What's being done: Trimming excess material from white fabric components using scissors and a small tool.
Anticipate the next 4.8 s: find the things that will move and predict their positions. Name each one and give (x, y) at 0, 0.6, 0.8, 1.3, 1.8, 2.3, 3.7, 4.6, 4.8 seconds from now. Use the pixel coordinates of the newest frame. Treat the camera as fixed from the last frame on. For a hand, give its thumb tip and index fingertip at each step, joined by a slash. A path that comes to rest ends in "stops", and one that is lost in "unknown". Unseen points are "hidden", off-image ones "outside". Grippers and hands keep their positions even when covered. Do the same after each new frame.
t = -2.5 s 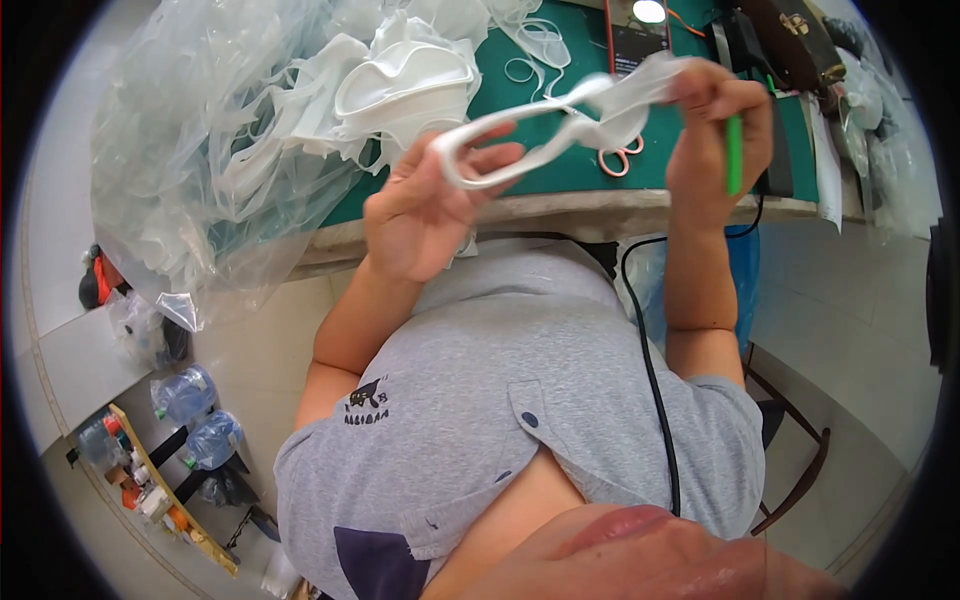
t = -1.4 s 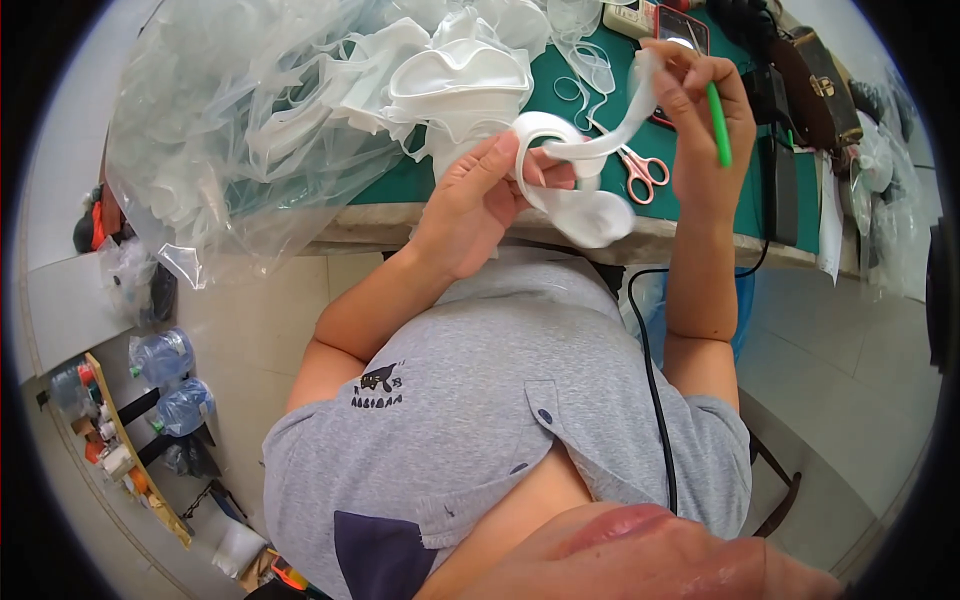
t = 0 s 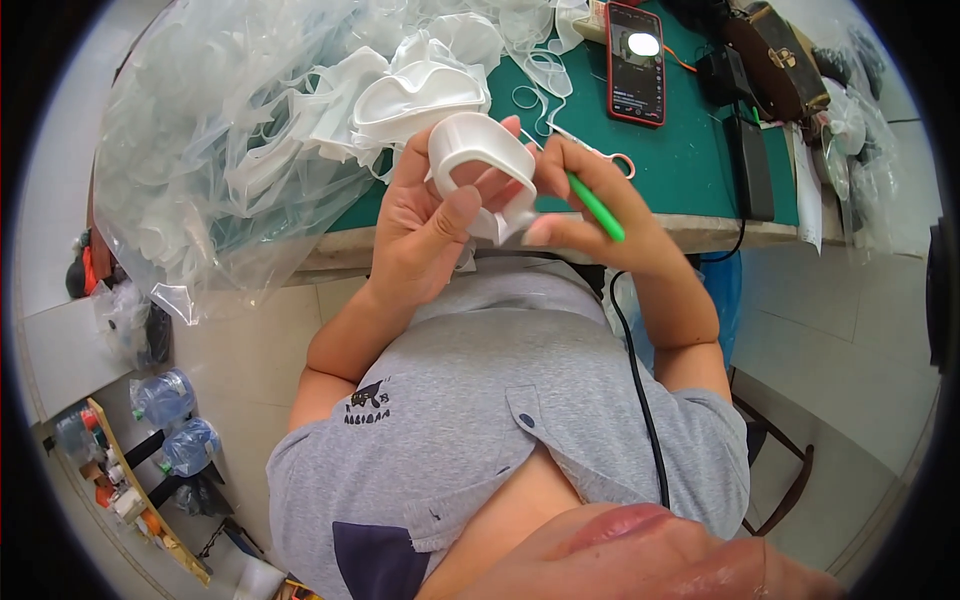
white molded mask piece: (483, 168) (714, 329) (662, 319) hidden hidden hidden hidden hidden hidden
white molded mask piece: (417, 97) (417, 97) (417, 97) (417, 97) (412, 115) (438, 121) (460, 131) (465, 143) (449, 129)
green-handled pick tool: (588, 199) (753, 335) (742, 326) (614, 182) (497, 96) (592, 111) (585, 181) (602, 203) (571, 214)
left hand: (468, 190)/(472, 117) (450, 168)/(470, 175) (468, 170)/(479, 172) (474, 182)/(472, 166) (483, 205)/(485, 191) (382, 146)/(416, 119) (464, 172)/(457, 141) (463, 175)/(469, 142) (464, 174)/(461, 136)
right hand: (533, 229)/(575, 194) (728, 307)/(746, 328) (721, 309)/(737, 326) (570, 163)/(617, 162) (462, 91)/(486, 76) (527, 89)/(569, 90) (507, 146)/(504, 133) (521, 187)/(522, 167) (504, 195)/(502, 173)

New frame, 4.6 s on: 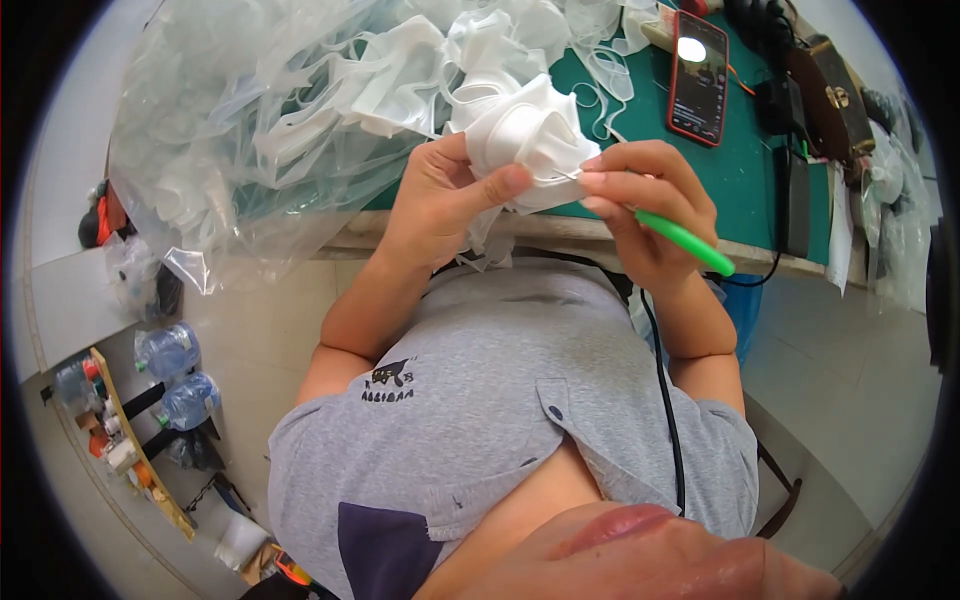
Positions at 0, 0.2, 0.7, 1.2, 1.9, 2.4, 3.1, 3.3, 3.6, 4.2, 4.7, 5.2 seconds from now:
white molded mask piece: (525, 138) (509, 121) (508, 120) (522, 125) (531, 120) (523, 112) (519, 108) (531, 109) (527, 115) (519, 124) (525, 121) (501, 111)
green-handled pick tool: (667, 232) (633, 237) (615, 244) (606, 253) (697, 208) (638, 239) (670, 179) (708, 156) (668, 212) (692, 169) (635, 248) (594, 242)
left hand: (523, 176)/(531, 139) (524, 174)/(524, 131) (525, 177)/(523, 138) (503, 143)/(521, 123) (529, 152)/(542, 132) (533, 156)/(528, 118) (538, 163)/(526, 115) (529, 165)/(524, 116) (504, 131)/(527, 109) (529, 156)/(539, 114) (536, 162)/(540, 119) (530, 158)/(516, 107)
right hand: (585, 199)/(591, 180) (564, 203)/(569, 183) (558, 194)/(559, 182) (559, 203)/(561, 185) (615, 202)/(622, 189) (576, 195)/(581, 176) (596, 148)/(596, 134) (641, 119)/(636, 104) (600, 171)/(598, 158) (637, 145)/(630, 132) (580, 195)/(587, 175) (557, 188)/(559, 169)

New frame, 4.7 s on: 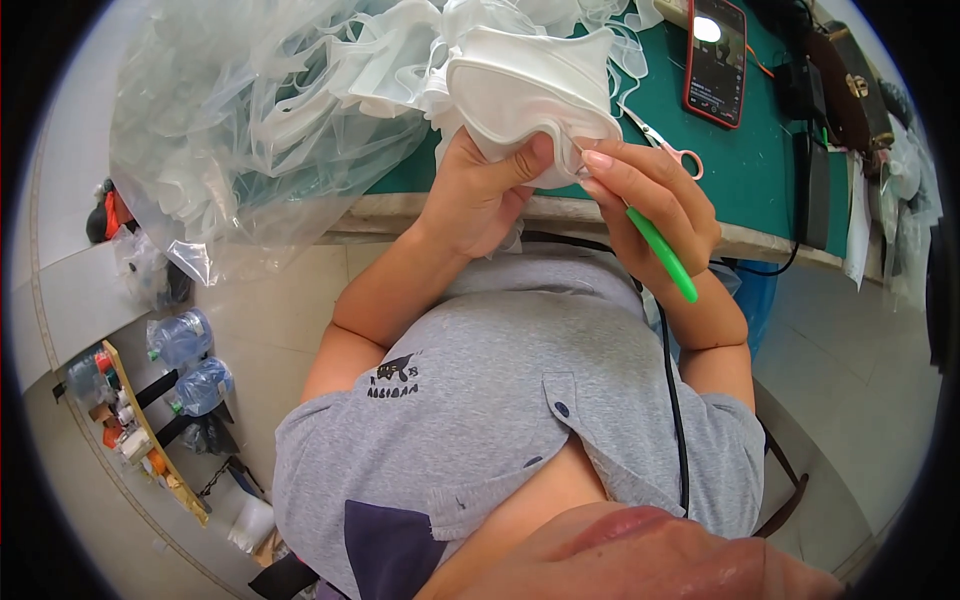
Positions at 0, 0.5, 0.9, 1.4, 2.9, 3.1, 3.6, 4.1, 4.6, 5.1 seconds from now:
white molded mask piece: (531, 99) (505, 89) (526, 95) (525, 96) (512, 82) (505, 78) (500, 75) (500, 77) (522, 84) (541, 109)
green-handled pick tool: (650, 237) (606, 229) (711, 169) (645, 156) (683, 198) (692, 203) (638, 215) (635, 215) (660, 216) (684, 224)
pink-handled scissors: (667, 148) (667, 148) (667, 148) (667, 148) (659, 156) (654, 154) (587, 170) (584, 168) (607, 173) (627, 190)
left hand: (542, 142)/(547, 96) (537, 138)/(520, 84) (542, 125)/(535, 77) (530, 124)/(531, 74) (526, 122)/(522, 73) (516, 114)/(527, 84) (518, 116)/(517, 75) (522, 114)/(516, 72) (543, 133)/(539, 71) (560, 153)/(558, 91)
right hand: (590, 177)/(598, 157) (566, 170)/(568, 150) (640, 117)/(652, 110) (568, 108)/(615, 117) (682, 189)/(679, 150) (675, 185)/(670, 154) (578, 212)/(578, 169) (584, 206)/(575, 163) (614, 205)/(598, 165) (629, 223)/(620, 185)

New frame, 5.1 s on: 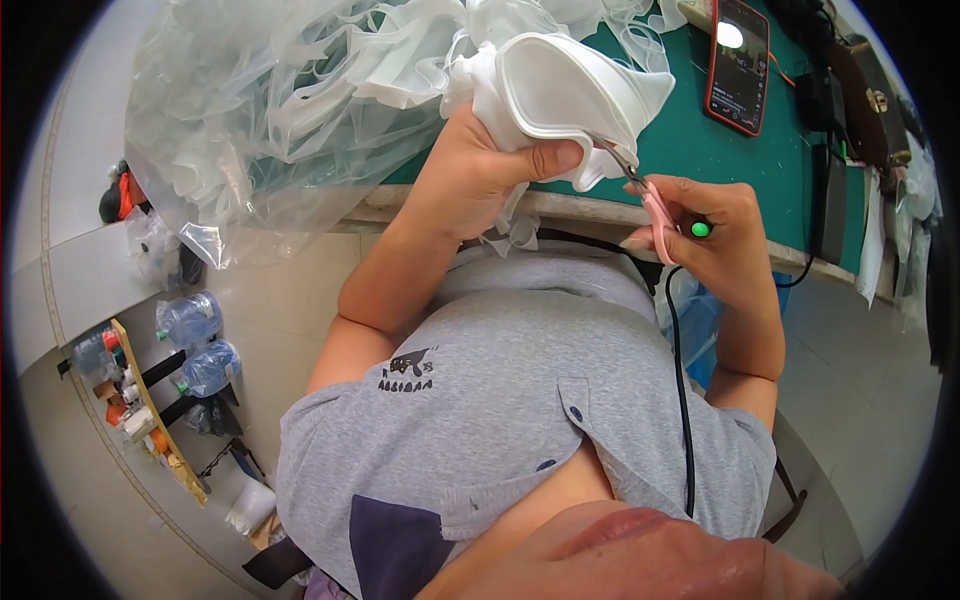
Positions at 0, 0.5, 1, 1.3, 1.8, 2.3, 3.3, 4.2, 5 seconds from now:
white molded mask piece: (562, 105) (567, 126) (557, 119) (558, 118) (556, 122) (573, 144) stops
green-handled pick tool: (701, 229) (709, 224) (771, 196) (705, 182) (697, 182) (751, 250) (717, 245) (715, 252) (724, 251)
pink-handled scissors: (645, 192) (655, 204) (734, 187) (668, 158) (665, 155) (706, 220) (663, 223) stops
left hand: (579, 151)/(580, 88) (578, 186)/(588, 131) (581, 163)/(584, 109) (581, 162)/(577, 108) (579, 168)/(568, 116) (598, 189)/(592, 145) (585, 192)/(582, 149) (575, 198)/(583, 166) (574, 193)/(578, 158)
right hand: (646, 226)/(639, 187) (667, 242)/(655, 208) (711, 209)/(713, 176) (684, 172)/(684, 152) (677, 181)/(689, 163) (707, 232)/(703, 202) (678, 252)/(660, 206) (682, 249)/(657, 209) (686, 257)/(664, 208)

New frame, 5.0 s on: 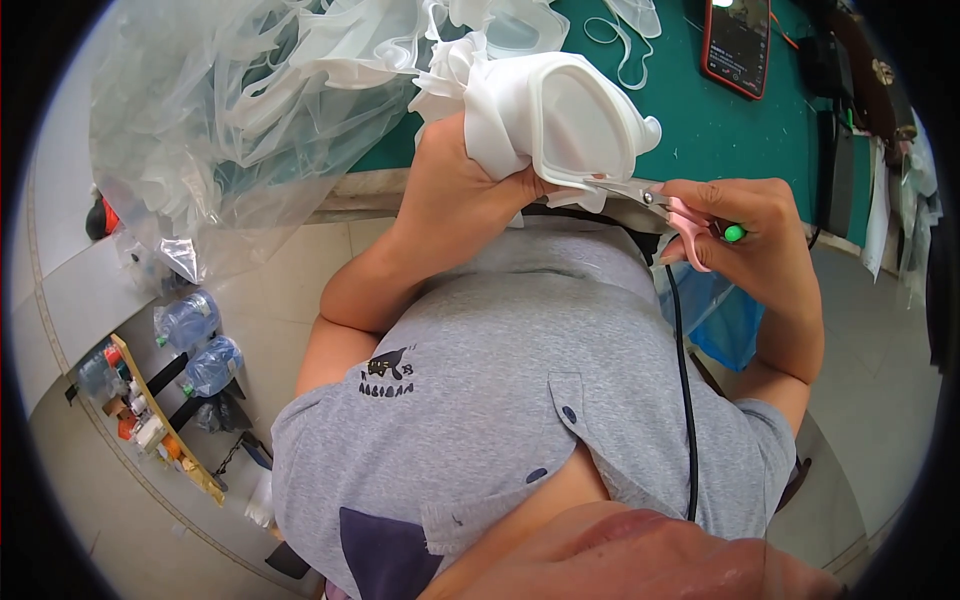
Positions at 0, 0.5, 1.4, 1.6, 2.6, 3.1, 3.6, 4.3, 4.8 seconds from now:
white molded mask piece: (555, 123) (554, 127) (556, 127) (554, 124) (503, 69) (503, 67) (525, 82) (508, 105) (511, 93)
green-handled pick tool: (732, 232) (730, 230) (719, 229) (708, 226) (657, 207) (654, 213) (755, 133) (630, 77) (632, 75)
pink-handled scissors: (666, 204) (665, 204) (654, 202) (642, 197) (598, 163) (596, 163) (738, 116) (615, 79) (614, 74)
left hand: (562, 172)/(564, 131) (559, 173)/(562, 136) (559, 174)/(564, 131) (560, 175)/(563, 129) (496, 102)/(503, 49) (523, 111)/(492, 48) (575, 140)/(560, 77) (564, 166)/(544, 75) (514, 126)/(534, 75)
right hand: (689, 237)/(665, 185) (683, 239)/(664, 187) (667, 221)/(650, 183) (659, 214)/(640, 178) (592, 198)/(596, 148) (598, 200)/(590, 150) (657, 145)/(673, 83) (551, 147)/(580, 88) (539, 88)/(587, 59)

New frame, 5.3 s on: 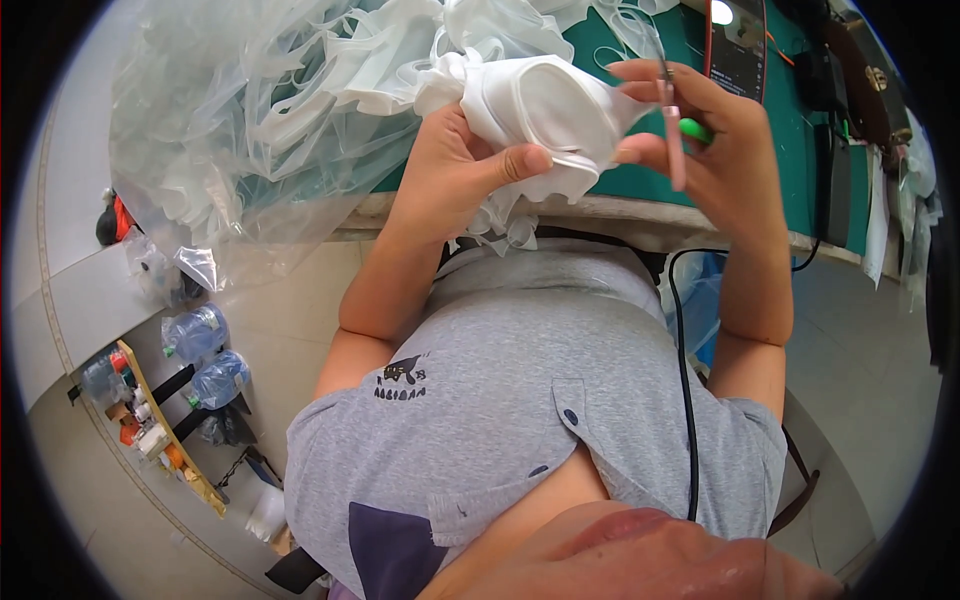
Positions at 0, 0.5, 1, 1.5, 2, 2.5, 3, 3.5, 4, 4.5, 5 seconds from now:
green-handled pick tool: (693, 130) (685, 225) (679, 226) (679, 221) (673, 218) (656, 218) (687, 218) (632, 167) (666, 70) (727, 104) (692, 151)
pink-handled scissors: (670, 120) (650, 210) (645, 207) (645, 201) (641, 200) (623, 196) (654, 200) (585, 154) (635, 51) (710, 85) (670, 127)
left hand: (553, 157)/(542, 95) (564, 172)/(552, 106) (552, 159)/(540, 113) (557, 160)/(541, 112) (554, 160)/(541, 112) (554, 155)/(542, 109) (550, 152)/(532, 98) (542, 152)/(537, 89) (546, 177)/(550, 92) (485, 135)/(530, 62) (464, 78)/(564, 79)
right hand: (623, 141)/(634, 86) (648, 222)/(650, 213) (641, 219)/(651, 208) (640, 215)/(654, 206) (637, 210)/(649, 204) (617, 211)/(628, 201) (639, 214)/(652, 195) (582, 141)/(568, 101) (602, 46)/(610, 46) (648, 72)/(640, 78) (604, 139)/(610, 127)

